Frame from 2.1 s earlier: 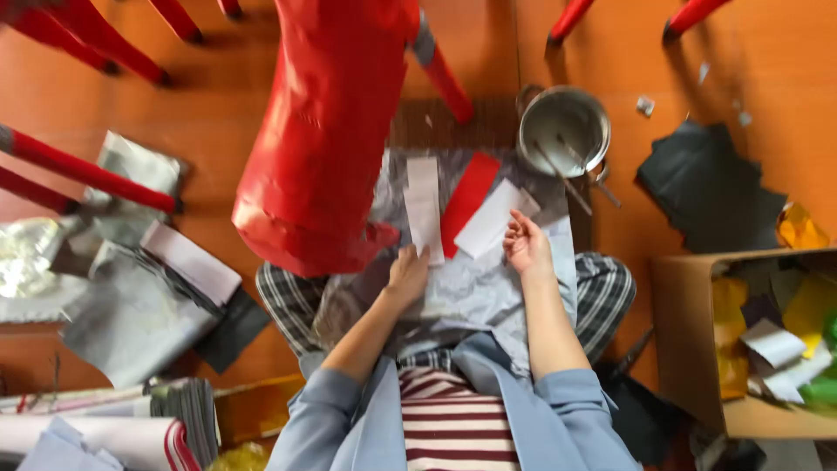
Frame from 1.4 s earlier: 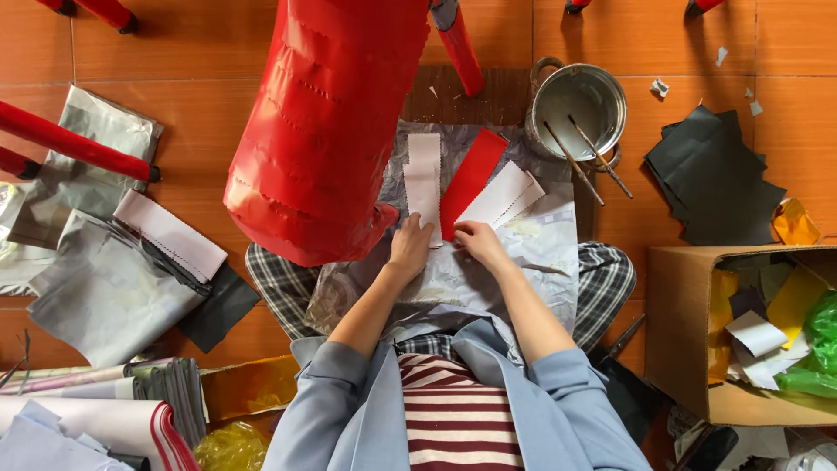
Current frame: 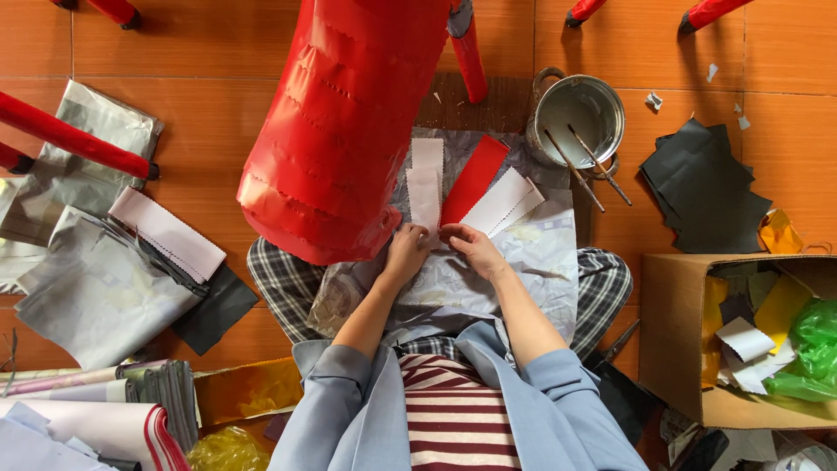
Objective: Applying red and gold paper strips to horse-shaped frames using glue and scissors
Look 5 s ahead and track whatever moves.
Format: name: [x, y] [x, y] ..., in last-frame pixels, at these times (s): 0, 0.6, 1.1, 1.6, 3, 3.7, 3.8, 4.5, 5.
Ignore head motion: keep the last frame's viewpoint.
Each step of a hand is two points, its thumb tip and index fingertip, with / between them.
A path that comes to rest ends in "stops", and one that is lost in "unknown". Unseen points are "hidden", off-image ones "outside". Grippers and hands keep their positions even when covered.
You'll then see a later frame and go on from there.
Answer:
red paper strip with white back: [424, 205] [423, 206] [424, 201] [433, 207] outside outside outside outside outside
left hand: [427, 248]/[427, 236] [427, 244]/[426, 235] [422, 237]/[422, 231] [431, 245]/[438, 231] outside outside outside outside outside
right hand: [447, 239]/[442, 223] [449, 239]/[445, 223] [445, 238]/[439, 228] [408, 201]/[403, 193] outside outside outside outside outside

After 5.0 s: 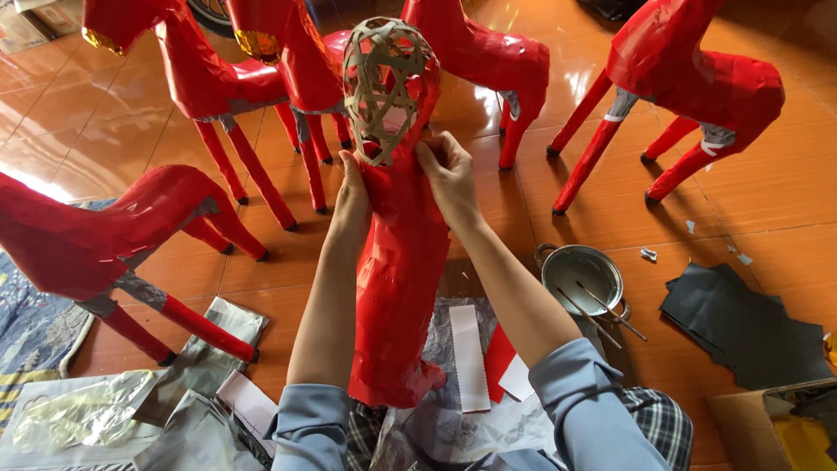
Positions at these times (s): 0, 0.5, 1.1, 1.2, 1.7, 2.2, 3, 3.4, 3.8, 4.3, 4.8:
red paper strip with white back: [515, 378] [515, 378] [534, 348] [536, 346] [537, 347] [544, 347] [507, 352] [487, 360] [478, 366] [477, 365] [475, 372]
red paper strip with white back: [562, 348] [562, 348] [562, 348] [562, 348] [562, 348] [566, 355] [536, 355] [541, 341] [539, 350] stops
thin wooden glue brush: [588, 318] [588, 318] [588, 318] [588, 318] [588, 318] [588, 318] [588, 318] [588, 318] [577, 302] [560, 314] [514, 364]
left hand: [344, 149]/[371, 137] [327, 184]/[341, 161] [488, 403]/[494, 406] [483, 406]/[491, 406] [486, 375]/[495, 375] [477, 383]/[486, 381] [501, 368]/[499, 356] [486, 379]/[482, 363] [477, 387]/[473, 371] stops
right hand: [416, 144]/[414, 150] [461, 200]/[454, 198] [512, 377]/[515, 375] [513, 382]/[518, 369] [513, 387]/[519, 377] [526, 376]/[529, 375] [527, 380]/[528, 374] [521, 374]/[523, 365] [584, 315]/[579, 313] [565, 335]/[562, 327] [535, 378]/[519, 363]

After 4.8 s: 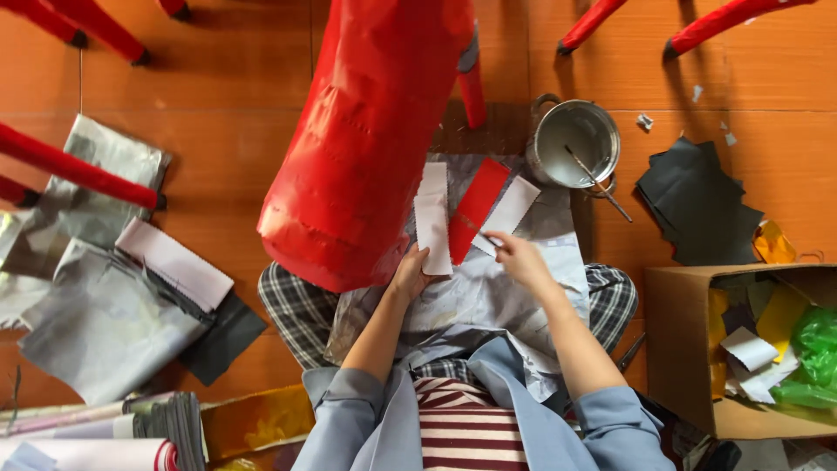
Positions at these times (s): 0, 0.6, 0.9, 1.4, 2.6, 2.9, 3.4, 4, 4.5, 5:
red paper strip with white back: [433, 235] [434, 230] [432, 230] [428, 230] [433, 229] [440, 228] [502, 237] [442, 101] outside outside
thin wooden glue brush: [479, 232] [465, 274] [471, 284] [433, 220] [516, 175] [586, 166] [587, 181] stops
left hand: [428, 247]/[428, 237] [427, 243]/[428, 243] [423, 240]/[424, 239] [425, 244]/[428, 239] [426, 246]/[429, 240] [434, 240]/[436, 235] [484, 267]/[468, 223] [340, 111]/[337, 104] outside outside
right hand: [499, 249]/[486, 232] [487, 294]/[477, 284] [493, 312]/[486, 301] [459, 253]/[447, 229] [525, 215]/[524, 195] [580, 200]/[590, 181] [501, 239]/[499, 234] [527, 113]/[532, 95] outside outside

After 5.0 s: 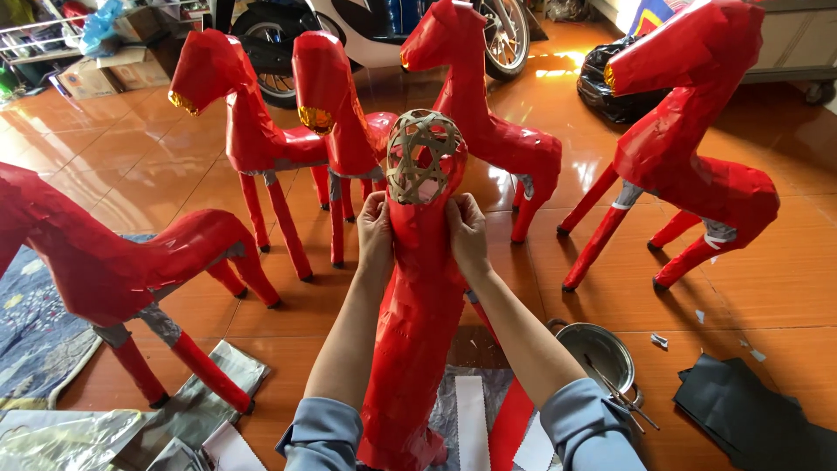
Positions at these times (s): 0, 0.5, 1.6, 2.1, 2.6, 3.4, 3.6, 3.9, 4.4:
red paper strip with white back: [534, 446] [534, 446] [534, 446] [534, 446] [534, 446] [539, 421] stops
left hand: [388, 193]/[392, 198] [401, 200]/[398, 195] [379, 193]/[411, 203] [365, 281]/[380, 268] [468, 470]/outside [463, 465]/[472, 462] [476, 451]/[486, 453] [470, 455]/[476, 452] [467, 449]/[476, 447]
right hand: [450, 200]/[447, 208] [440, 201]/[425, 208] [449, 182]/[446, 198] [484, 336]/[483, 345] outside [526, 461]/[528, 457] [517, 469]/[524, 457] [524, 465]/[526, 458] [526, 459]/[524, 455]

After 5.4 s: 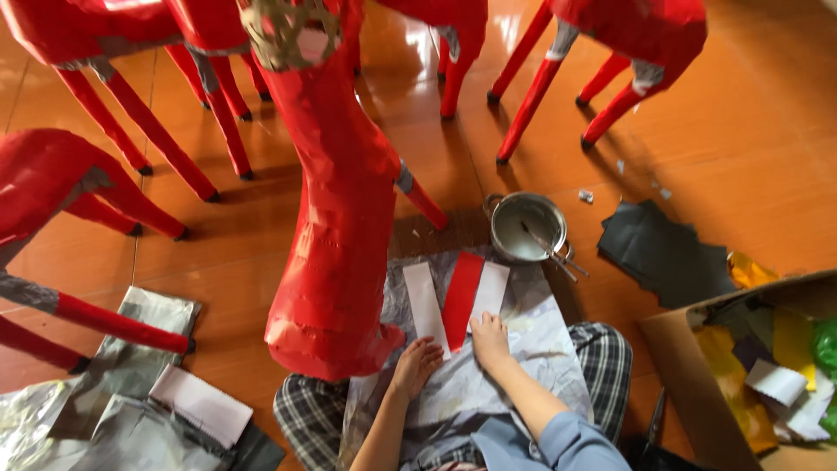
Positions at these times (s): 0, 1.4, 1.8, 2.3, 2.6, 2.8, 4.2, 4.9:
red paper strip with white back: [489, 294] [435, 344] [439, 351] [432, 318] [435, 317] [436, 313] [426, 314] [420, 316]
thin wooden glue brush: [549, 253] [549, 253] [549, 253] [549, 253] [548, 237] [547, 239] [496, 274] [441, 318]
left hand: [426, 340]/[432, 338] [433, 336]/[434, 327] [443, 349]/[447, 336] [432, 340]/[431, 327] [431, 335]/[433, 327] [431, 332]/[432, 324] [428, 330]/[430, 324] [422, 327]/[414, 327]
right hand: [476, 331]/[475, 325] [436, 344]/[448, 358] [448, 323]/[437, 322] [504, 269]/[502, 268] [547, 263]/[549, 250] [555, 267]/[549, 246] [508, 294]/[500, 291] [473, 337]/[456, 324]

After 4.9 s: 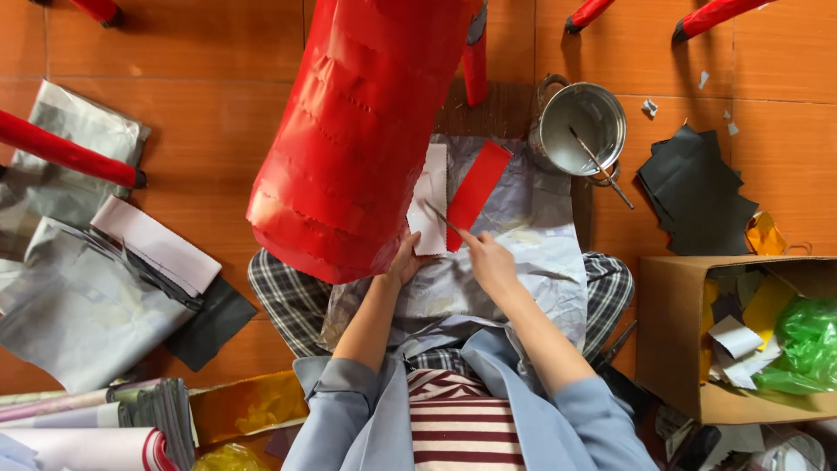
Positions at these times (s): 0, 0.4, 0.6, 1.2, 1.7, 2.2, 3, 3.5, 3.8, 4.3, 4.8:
red paper strip with white back: [426, 217] [429, 220] [428, 223] [426, 219] [425, 217] [459, 230] [467, 132] outside outside outside outside
thin wooden glue brush: [447, 222] [456, 277] [481, 261] [440, 205] [476, 197] [615, 190] stops
left hand: [421, 225]/[408, 219] [415, 228]/[406, 226] [413, 227]/[405, 225] [416, 226]/[407, 226] [419, 230]/[418, 225] [451, 228]/[453, 224] [368, 119]/[368, 119] outside outside outside outside
right hand: [476, 250]/[461, 232] [486, 301]/[474, 289] [505, 289]/[497, 277] [459, 239]/[455, 219] [485, 219]/[484, 202] [531, 217]/[536, 189] [547, 163]/[554, 149] outside outside outside outside

